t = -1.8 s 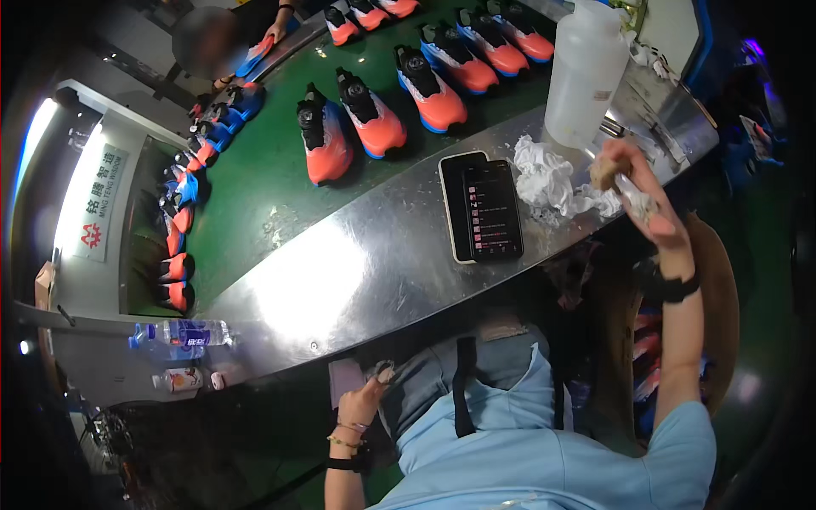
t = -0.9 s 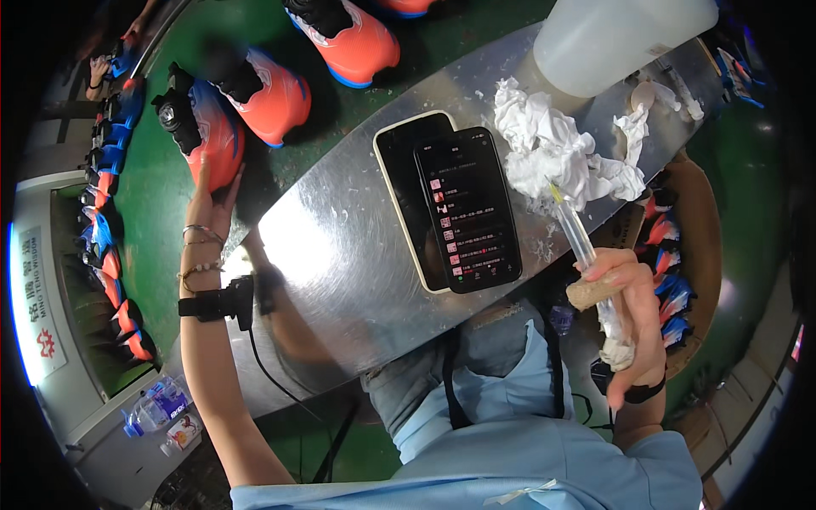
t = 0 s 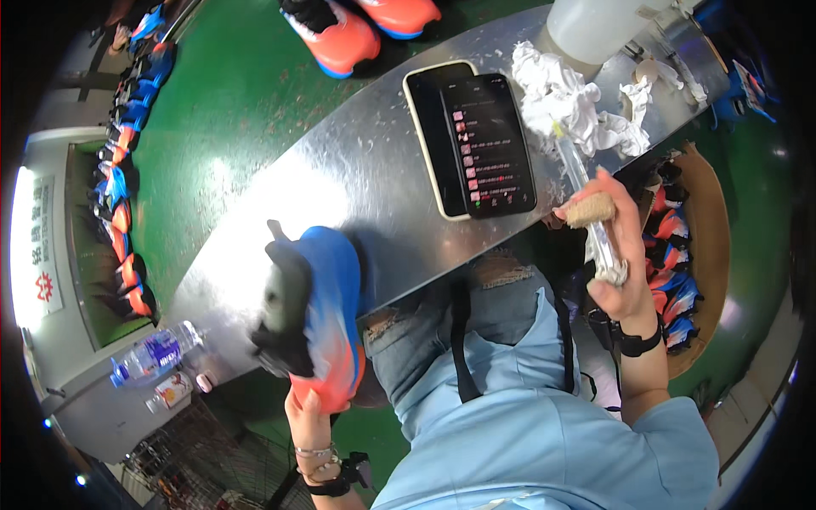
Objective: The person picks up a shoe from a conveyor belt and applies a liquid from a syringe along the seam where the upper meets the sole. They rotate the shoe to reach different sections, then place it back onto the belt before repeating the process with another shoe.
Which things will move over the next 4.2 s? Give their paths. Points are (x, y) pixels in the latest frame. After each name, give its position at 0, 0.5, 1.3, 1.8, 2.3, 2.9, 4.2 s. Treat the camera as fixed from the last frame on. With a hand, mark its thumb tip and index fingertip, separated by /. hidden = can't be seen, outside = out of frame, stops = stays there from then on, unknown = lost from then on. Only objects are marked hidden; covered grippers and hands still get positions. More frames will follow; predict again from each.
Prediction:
syringe with yellow needle, held with a tan pad: (587, 198) (604, 229) (504, 310) (455, 299) (408, 301) (435, 317) (400, 304)
coral and blue sneaker: (312, 312) (270, 405) (298, 323) (261, 311) (256, 303) (295, 300) (332, 310)
left hand: (308, 391)/(316, 376) (202, 340)/(193, 307) (324, 396)/(240, 247) (228, 344)/(202, 198) (162, 302)/(177, 212) (172, 270)/(171, 246) (341, 386)/(344, 369)
right hand: (589, 292)/(604, 174) (705, 342)/(617, 160) (662, 465)/(662, 425) (589, 422)/(553, 367) (543, 371)/(470, 327) (558, 347)/(476, 328) (501, 302)/(406, 268)

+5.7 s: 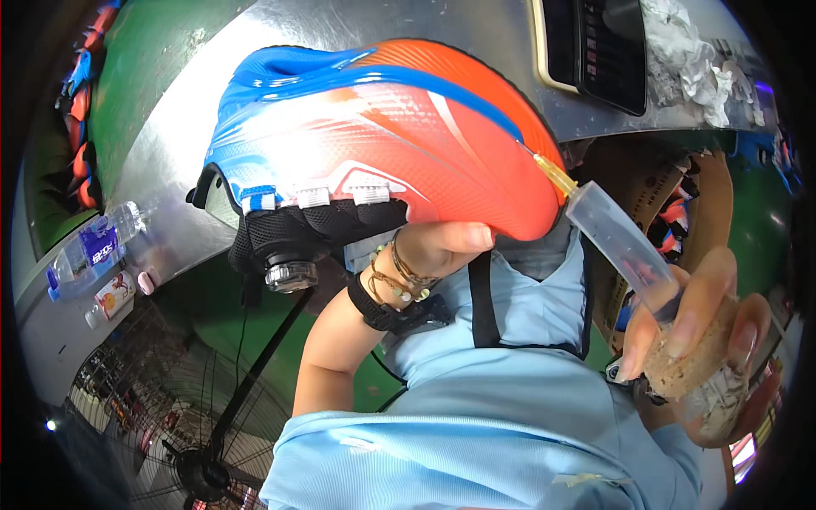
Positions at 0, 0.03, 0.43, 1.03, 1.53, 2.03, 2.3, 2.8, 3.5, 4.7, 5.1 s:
syringe with yellow needle, held with a tan pad: (637, 264) (639, 264) (656, 266) (671, 265) (640, 247) (615, 249) (695, 175) (703, 131) (732, 172) (774, 325) (774, 294)
coral and blue sneaker: (376, 153) (378, 151) (388, 133) (399, 84) outside outside outside (102, 79) (91, 67) stops
left hand: (478, 240)/(504, 143) (478, 235)/(501, 135) (494, 202)/(506, 100) (508, 129)/(524, 47) (417, 17)/(483, 24) (446, 26)/(488, 32) (244, 10)/outside (133, 53)/(143, 43) outside unknown
right hand: (740, 390)/(707, 352) (741, 393)/(713, 361) (762, 370)/(705, 351) (736, 387)/(692, 358) (663, 503)/(665, 419) (633, 457)/(590, 373) (701, 420)/(685, 282) (753, 223)/(712, 137) (764, 265)/(728, 157) unknown

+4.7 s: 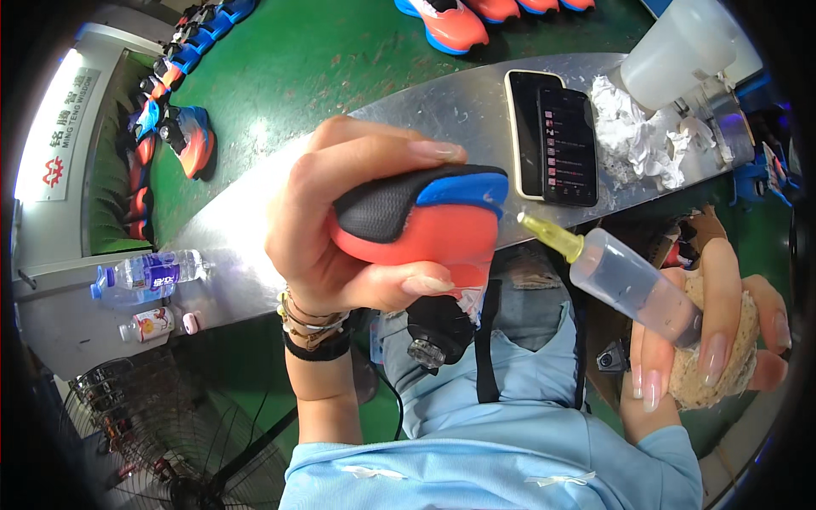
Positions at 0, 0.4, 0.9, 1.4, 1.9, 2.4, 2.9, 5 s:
syringe with yellow needle, held with a tan pad: (644, 289) (621, 270) (561, 228) (523, 224) (530, 254) (524, 234) (505, 219) (596, 275)
coral and blue sneaker: (427, 242) (432, 222) (400, 133) (414, 123) (393, 175) (371, 196) (360, 219) (444, 210)
left hand: (463, 306)/(406, 140) (459, 336)/(432, 123) (334, 254)/(347, 76) (262, 149)/(269, 84) (243, 109)/(241, 83) (255, 135)/(248, 137) (260, 262)/(259, 252) (503, 213)/(517, 176)
right hand: (757, 391)/(757, 304) (761, 293)/(733, 269) (708, 262)/(674, 277) (657, 241)/(600, 233) (636, 260)/(572, 267) (627, 249)/(532, 241) (603, 233)/(508, 204) (673, 388)/(652, 297)

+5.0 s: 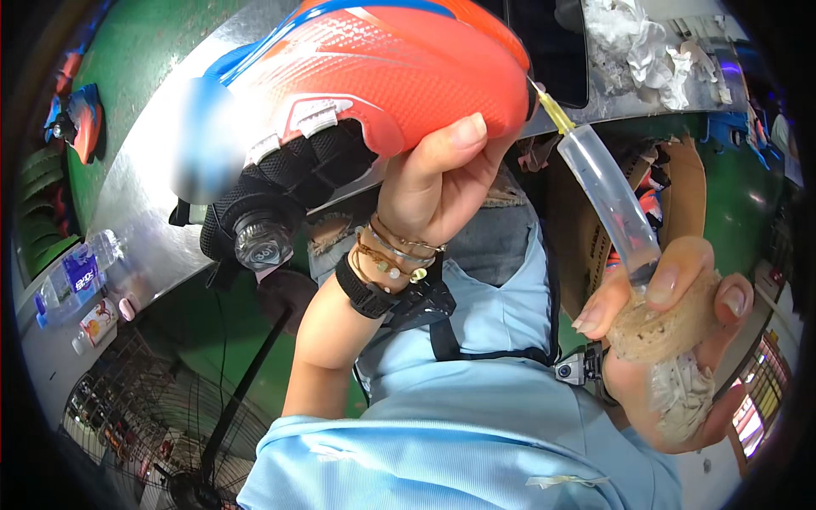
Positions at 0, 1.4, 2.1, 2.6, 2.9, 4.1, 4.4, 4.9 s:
syringe with yellow needle, held with a tan pad: (621, 227) (651, 196) (661, 122) (684, 152) (648, 89) (688, 254) (658, 226) (597, 152)
coral and blue sneaker: (351, 108) outside (80, 91) stops
coral and blue sneaker: hidden outside outside outside (237, 157) hidden hidden hidden
left hand: (453, 107)/(474, 56) outside outside outside (204, 278)/(214, 249) unknown
right hand: (704, 430)/(720, 302) (686, 407)/(688, 274) (713, 213)/(670, 123) (699, 227)/(676, 138) (575, 131)/(603, 79) unknown

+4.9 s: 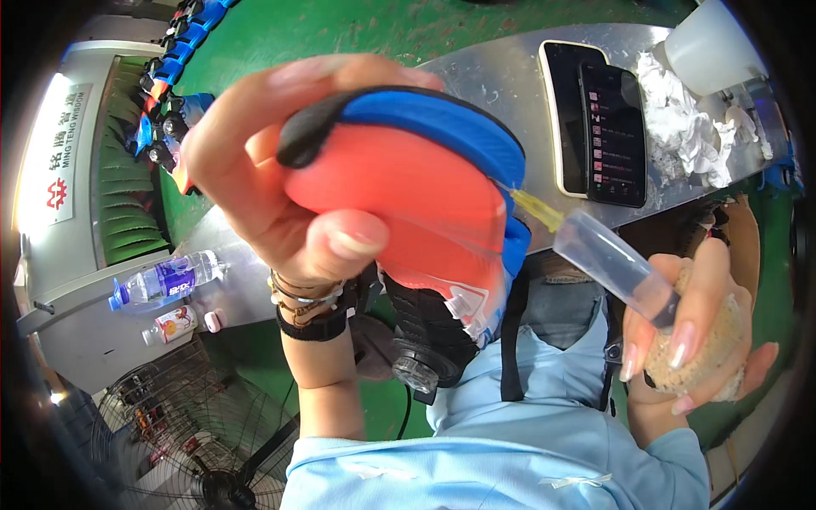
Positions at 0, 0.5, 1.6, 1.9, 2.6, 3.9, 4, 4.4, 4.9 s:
syringe with yellow needle, held with a tan pad: (627, 274) (552, 271) (545, 258) (539, 271) (587, 342) (627, 313) (622, 313) (614, 321) (695, 244)
coral and blue sneaker: (421, 223) (379, 212) (374, 206) (393, 249) (428, 256) (454, 163) (449, 160) (444, 157) (402, 135)
left hand: (333, 312)/(289, 53) (229, 172)/(233, 100) (268, 229)/(268, 219) (353, 329)/(365, 319) (484, 345)/(501, 283) (528, 182)/(541, 153) (525, 180)/(543, 161) (519, 167)/(540, 158) (449, 161)/(480, 144)
right hand: (761, 367)/(690, 399) (722, 294)/(616, 367) (638, 282)/(565, 331) (621, 275)/(557, 335) (670, 388)/(627, 424) (682, 463)/(608, 436) (672, 465)/(602, 437) (649, 459)/(599, 430) (695, 412)/(658, 355)

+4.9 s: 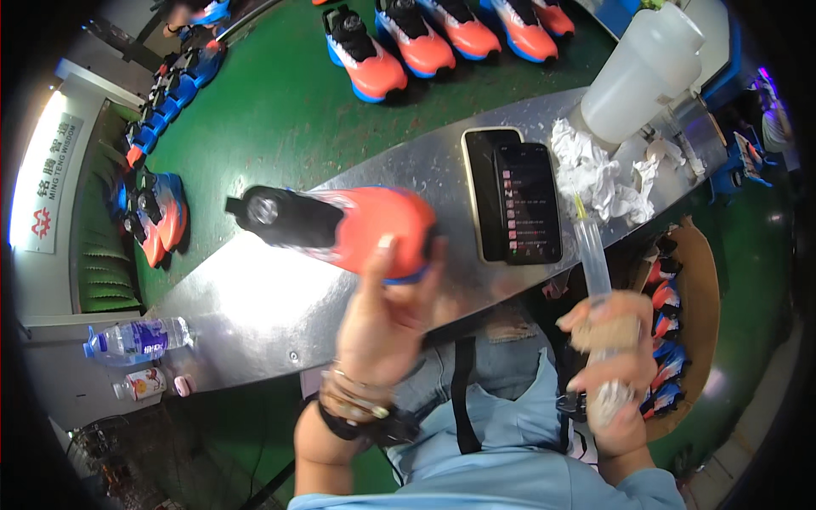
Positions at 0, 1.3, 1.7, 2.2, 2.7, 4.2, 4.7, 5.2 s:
syringe with yellow needle, held with a tan pad: (598, 287) (621, 268) (617, 267) (625, 278) (575, 365) (468, 331) (482, 325) (445, 306)
coral and blue sneaker: (342, 229) (170, 180) stops
coral and blue sneaker: (365, 57) (349, 40) (334, 148) (321, 390) (299, 453) (319, 283) (320, 277) (317, 288)
left hand: (378, 252)/(407, 233) (352, 80)/(356, 93) (302, 120)/(325, 113) (236, 239)/(244, 207) (412, 404)/(327, 258) (191, 251)/(208, 185) (193, 204)/(216, 197) (229, 317)/(244, 315)
right hand: (626, 426)/(579, 387) (658, 329)/(607, 320) (631, 305)/(600, 305) (635, 305)/(600, 305) (759, 404)/(639, 491) (585, 331)/(527, 391) (580, 332)/(529, 387) (513, 311)/(473, 360)

